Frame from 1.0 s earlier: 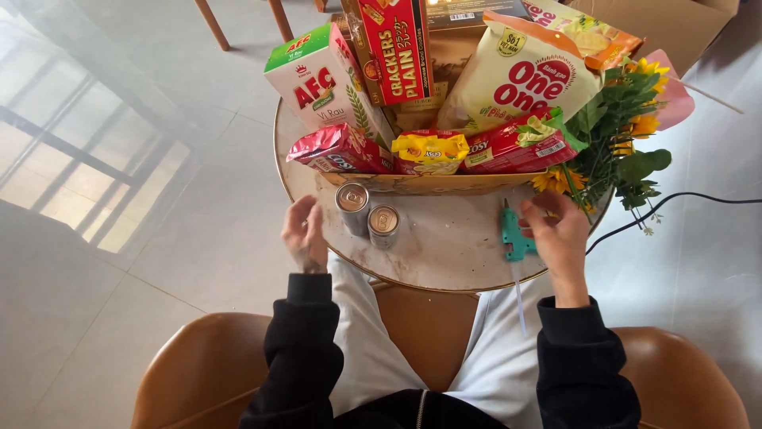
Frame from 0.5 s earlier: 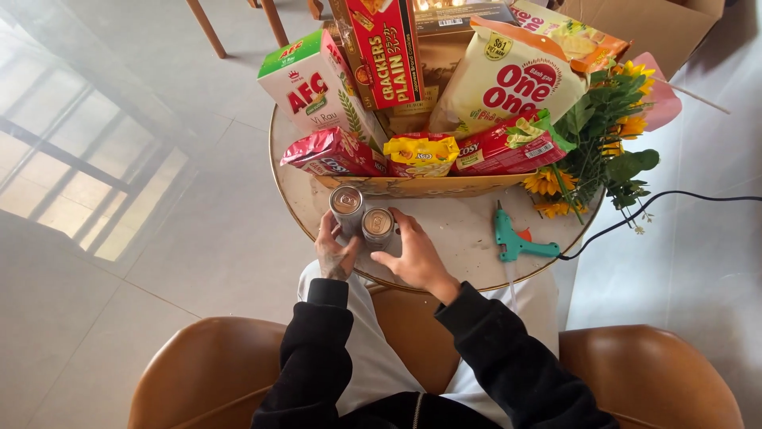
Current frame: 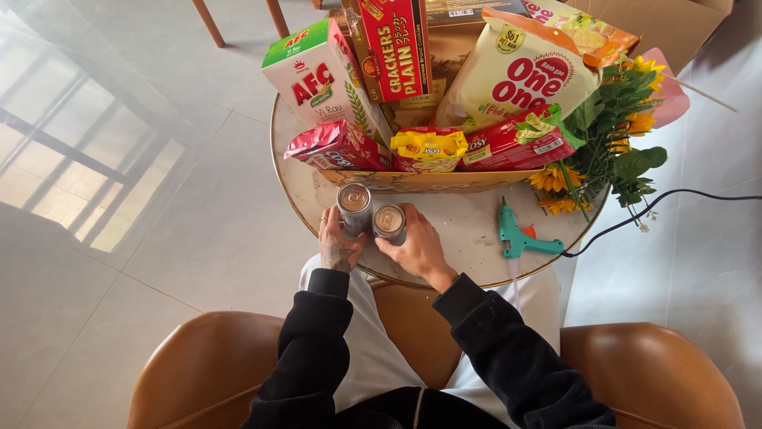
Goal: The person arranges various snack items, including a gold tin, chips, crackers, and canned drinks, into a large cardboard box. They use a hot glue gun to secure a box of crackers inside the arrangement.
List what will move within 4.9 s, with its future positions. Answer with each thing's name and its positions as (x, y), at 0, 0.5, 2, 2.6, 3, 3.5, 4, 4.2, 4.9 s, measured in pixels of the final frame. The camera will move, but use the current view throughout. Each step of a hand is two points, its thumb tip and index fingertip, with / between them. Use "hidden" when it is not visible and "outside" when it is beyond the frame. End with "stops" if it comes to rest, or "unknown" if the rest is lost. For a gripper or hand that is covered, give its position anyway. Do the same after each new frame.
silver Larue beer can: (355, 210) (355, 210) (355, 210) (355, 210) (355, 207) (315, 213) (342, 207) (340, 204) (389, 73)
silver Larue beer can: (389, 225) (501, 165) (432, 112) (438, 102) (502, 68) (502, 221) (451, 246) stops
left hand: (365, 234)/(346, 205) (345, 255)/(326, 240) (344, 268)/(334, 257) (352, 255)/(325, 240) (374, 208)/(337, 192) (299, 209)/(274, 202) (288, 194)/(308, 181) (286, 191)/(306, 179) (382, 62)/(346, 42)
right hand: (377, 241)/(394, 211) (489, 177)/(520, 151) (423, 122)/(458, 119) (436, 98)/(473, 107) (523, 55)/(537, 71) (513, 217)/(532, 212) (442, 254)/(468, 237) stops

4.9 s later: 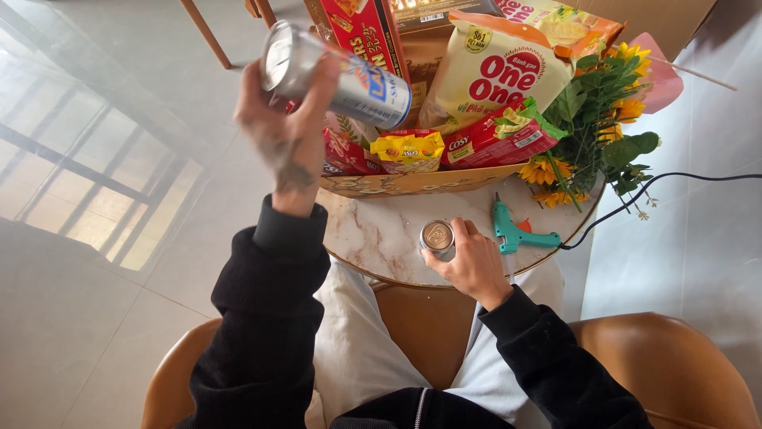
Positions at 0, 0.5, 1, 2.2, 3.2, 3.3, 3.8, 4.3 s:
silver Larue beer can: (338, 79) (373, 93) (373, 111) hidden (366, 125) stops
silver Larue beer can: (438, 241) (439, 240) (439, 239) (438, 237) (453, 99) (440, 103) (434, 107) (434, 117)
left hand: (329, 69)/(299, 54) (390, 82)/(346, 70) (386, 114)/(353, 97) (415, 120)/(398, 112) (513, 213)/(503, 147) (512, 211)/(501, 150) (505, 214)/(502, 167) (505, 211)/(506, 175)
right hand: (425, 252)/(451, 234) (426, 251)/(452, 232) (429, 252)/(450, 231) (430, 251)/(445, 217) (454, 102)/(478, 85) (438, 106)/(462, 91) (421, 113)/(454, 116) (435, 129)/(474, 132)

